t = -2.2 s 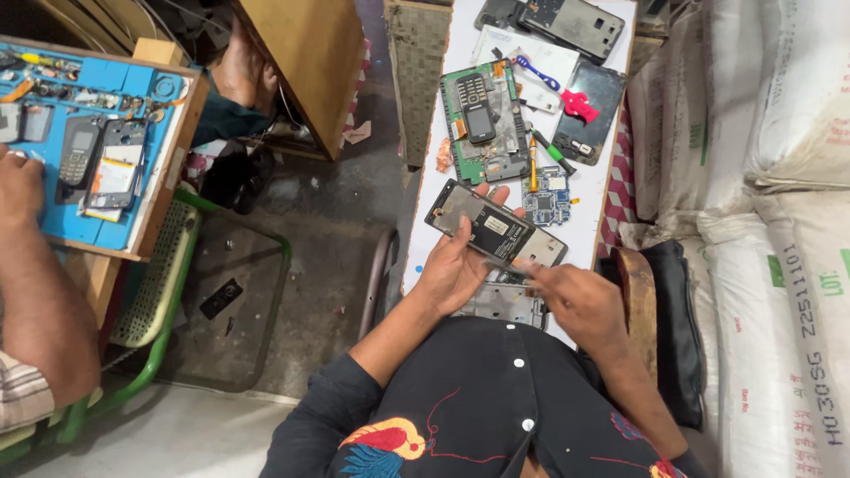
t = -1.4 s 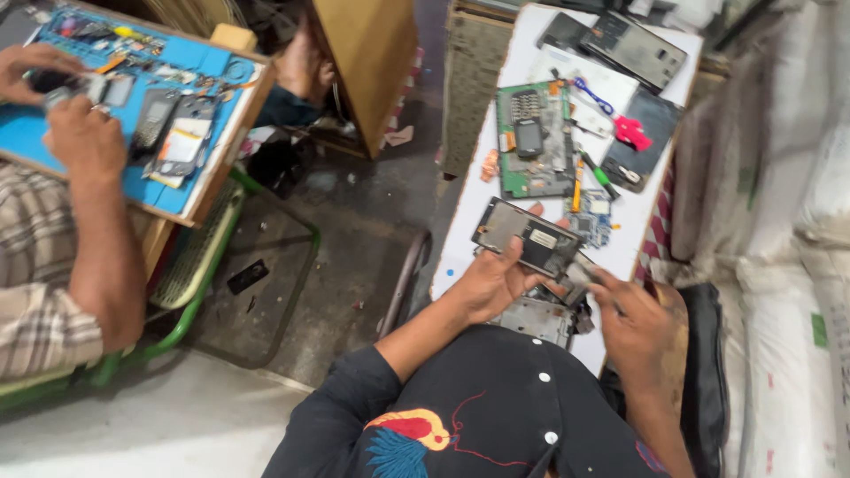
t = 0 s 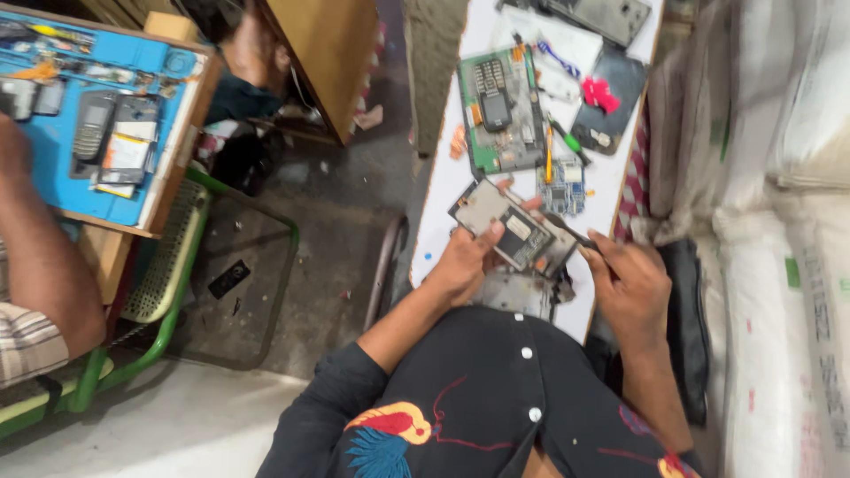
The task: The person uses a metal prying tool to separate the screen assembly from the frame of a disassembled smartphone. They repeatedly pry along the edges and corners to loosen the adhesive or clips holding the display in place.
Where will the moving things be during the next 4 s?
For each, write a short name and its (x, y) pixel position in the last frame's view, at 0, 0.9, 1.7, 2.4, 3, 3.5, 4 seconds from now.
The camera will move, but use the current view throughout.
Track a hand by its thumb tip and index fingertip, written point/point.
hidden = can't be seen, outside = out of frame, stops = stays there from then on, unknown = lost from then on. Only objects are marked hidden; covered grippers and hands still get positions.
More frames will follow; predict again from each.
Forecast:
opened smartphone frame with black battery: (505, 226) (520, 237) (517, 258) (510, 256) stops
gray and white toothbrush-like tool: (592, 246) (556, 259) (559, 257) (560, 235) (561, 238) (566, 233) (553, 237)
left hand: (500, 221)/(508, 181) (522, 232)/(542, 213) (515, 240)/(529, 208) (497, 231)/(518, 205) (495, 231)/(520, 209) (488, 229)/(518, 209) (498, 232)/(524, 207)
right hand: (581, 253)/(591, 233) (567, 262)/(558, 250) (561, 264)/(560, 237) (564, 253)/(565, 227) (565, 254)/(568, 228) (565, 245)/(570, 220) (556, 254)/(558, 229)

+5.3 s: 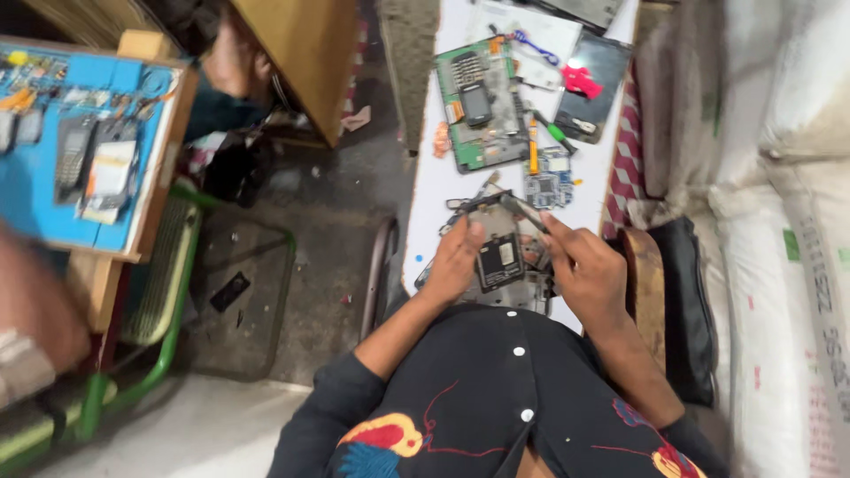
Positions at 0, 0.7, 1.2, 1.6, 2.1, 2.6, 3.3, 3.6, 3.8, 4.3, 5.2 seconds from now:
opened smartphone frame with black battery: (494, 242) (502, 232) (498, 243) (498, 245) (491, 240) (500, 226) (508, 226) stops
gray and white toothbrush-like tool: (546, 230) (551, 222) (553, 227) (549, 230) (570, 226) (570, 218) (566, 216) (566, 216) (566, 216) (564, 198) (565, 202)
left hand: (481, 218)/(494, 216) (481, 215)/(512, 209) (486, 221)/(505, 219) (489, 223)/(505, 223) (480, 215)/(505, 214) (500, 211)/(493, 183) (423, 191)/(412, 155) (455, 189)/(450, 176) (484, 224)/(473, 210) (503, 241)/(485, 208) (515, 249)/(499, 210)
right hand: (546, 242)/(546, 215) (556, 235)/(550, 227) (551, 239)/(554, 210) (551, 241)/(551, 212) (570, 238)/(576, 216) (567, 240)/(576, 213) (670, 226)/(686, 192) (613, 223)/(618, 200) (570, 234)/(579, 212) (559, 234)/(568, 216) (563, 235)/(572, 222)

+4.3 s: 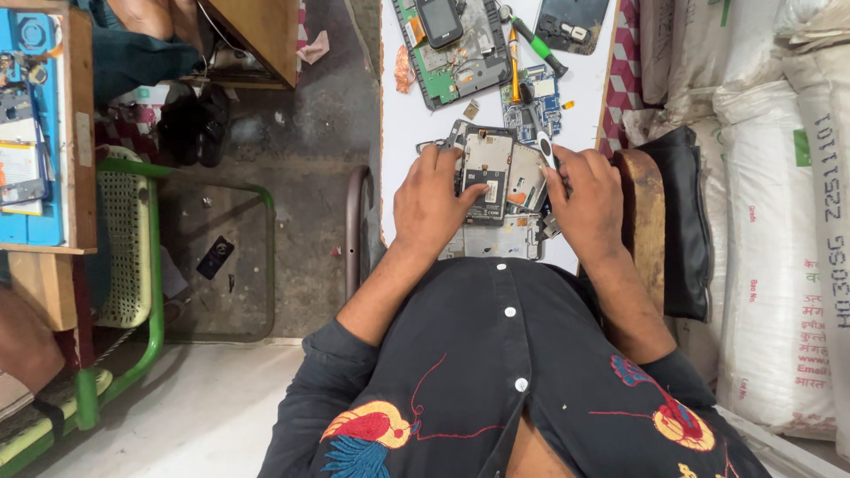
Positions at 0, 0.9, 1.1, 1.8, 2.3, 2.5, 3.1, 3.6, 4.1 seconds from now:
opened smartphone frame with black battery: (486, 174) (488, 179) (493, 179) (483, 183) (488, 188) (492, 187) (504, 200) (506, 195) (485, 191)
gray and white toothbrush-like tool: (543, 139) (545, 144) (548, 138) (514, 187) (519, 200) (523, 194) (541, 211) (544, 191) (509, 209)
left hand: (483, 189)/(458, 154) (497, 197)/(474, 155) (497, 188)/(475, 163) (485, 203)/(480, 135) (485, 212)/(489, 147) (485, 210)/(489, 148) (492, 228)/(503, 164) (501, 220)/(503, 157) (485, 205)/(496, 142)
right hand: (544, 172)/(553, 151) (549, 173)/(558, 157) (551, 174)/(561, 149) (545, 206)/(528, 176) (533, 220)/(521, 192) (545, 214)/(524, 189) (555, 220)/(550, 198) (555, 207)/(547, 197) (537, 221)/(516, 201)

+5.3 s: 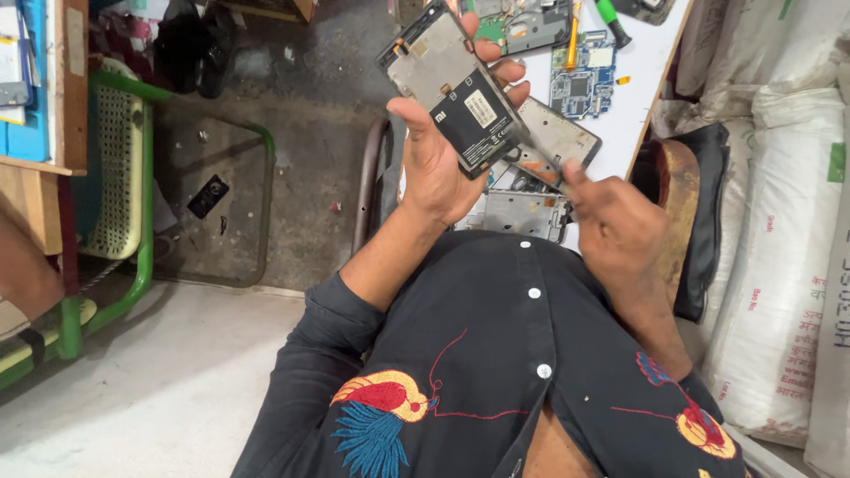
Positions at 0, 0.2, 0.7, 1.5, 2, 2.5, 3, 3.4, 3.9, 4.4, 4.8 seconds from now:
opened smartphone frame with black battery: (452, 90) (463, 86) (461, 98) (464, 103) (470, 105) (472, 103) (473, 104) (479, 106) (491, 113) (492, 122) (494, 132)
gray and white toothbrush-like tool: (563, 169) (544, 186) (560, 187) (551, 185) (603, 164) (575, 172) (557, 187) (631, 150) (583, 191) (574, 174) (573, 178)
left hand: (393, 114)/(468, 37) (403, 121)/(473, 29) (395, 118)/(475, 45) (432, 105)/(483, 48) (437, 108)/(484, 50) (433, 123)/(485, 49) (420, 118)/(487, 51) (416, 96)/(513, 62) (490, 89)/(505, 82) (491, 96)/(502, 83) (495, 103)/(507, 92)
right hand: (566, 189)/(560, 181) (565, 200)/(556, 183) (574, 197)/(576, 175) (565, 202)/(565, 183) (599, 181)/(605, 173) (573, 185)/(574, 191) (571, 199)/(563, 194) (625, 165)/(629, 170) (587, 201)/(589, 180) (585, 193)/(581, 166) (589, 196)/(585, 169)

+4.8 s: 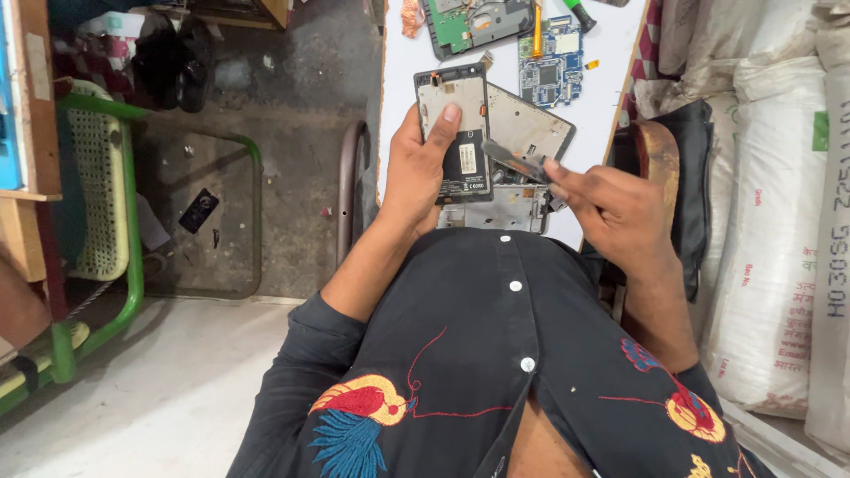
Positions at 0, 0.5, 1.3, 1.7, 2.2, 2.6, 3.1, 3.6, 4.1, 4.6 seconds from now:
opened smartphone frame with black battery: (456, 134) (458, 144) (460, 141) (456, 134) (462, 121) (457, 111) (460, 108) (445, 94) (452, 91) (469, 121)
gray and white toothbrush-like tool: (539, 173) (550, 164) (553, 179) (551, 166) (556, 188) (556, 180) (553, 183) (528, 195) (504, 184) (508, 187)
left hand: (452, 106)/(465, 93) (458, 118)/(467, 101) (461, 115)/(474, 100) (459, 106)/(470, 91) (462, 93)/(478, 79) (459, 83)/(473, 68) (457, 83)/(474, 67) (417, 70)/(456, 48) (348, 100)/(468, 57) (371, 103)/(457, 42)
right hand: (557, 189)/(549, 163) (570, 186)/(561, 161) (572, 195)/(561, 171) (574, 190)/(565, 165) (582, 200)/(566, 173) (589, 198)/(565, 171) (586, 201)/(568, 174) (551, 216)/(537, 193) (520, 199)/(511, 172) (525, 201)/(514, 176)

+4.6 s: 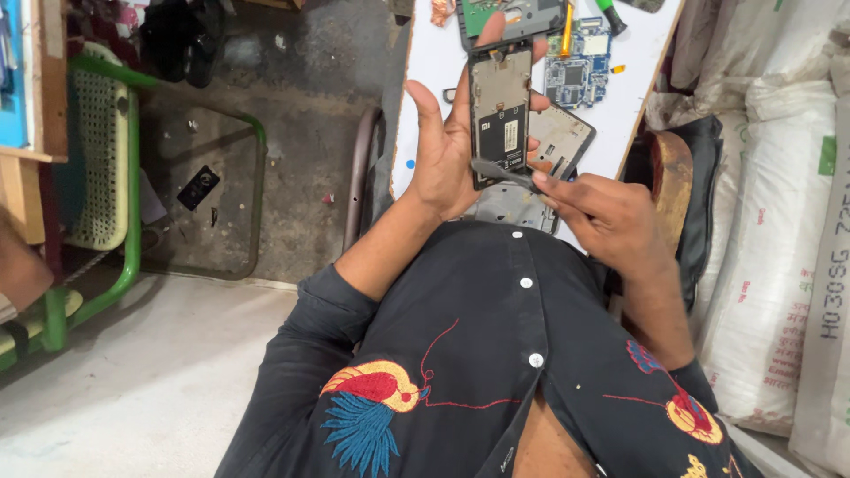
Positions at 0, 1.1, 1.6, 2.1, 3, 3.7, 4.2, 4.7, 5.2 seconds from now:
opened smartphone frame with black battery: (501, 113) (518, 133) (526, 151) (518, 139) (518, 150) (516, 163) (516, 165) (526, 168) (536, 173)
gray and white toothbrush-like tool: (531, 183) (582, 145) (565, 155) (545, 144) (569, 139) (551, 147) (587, 143) (661, 140) (608, 151)
left hand: (406, 86)/(496, 33) (461, 88)/(537, 56) (489, 99)/(551, 74) (482, 98)/(531, 59) (493, 104)/(540, 80) (504, 121)/(524, 114) (510, 129)/(523, 112) (525, 129)/(548, 131) (536, 145)/(530, 145)
right hand: (546, 199)/(539, 172) (589, 165)/(590, 131) (580, 173)/(577, 161) (566, 171)/(567, 133) (575, 165)/(582, 127) (571, 169)/(570, 139) (604, 160)/(599, 137) (687, 155)/(682, 143) (627, 155)/(629, 144)

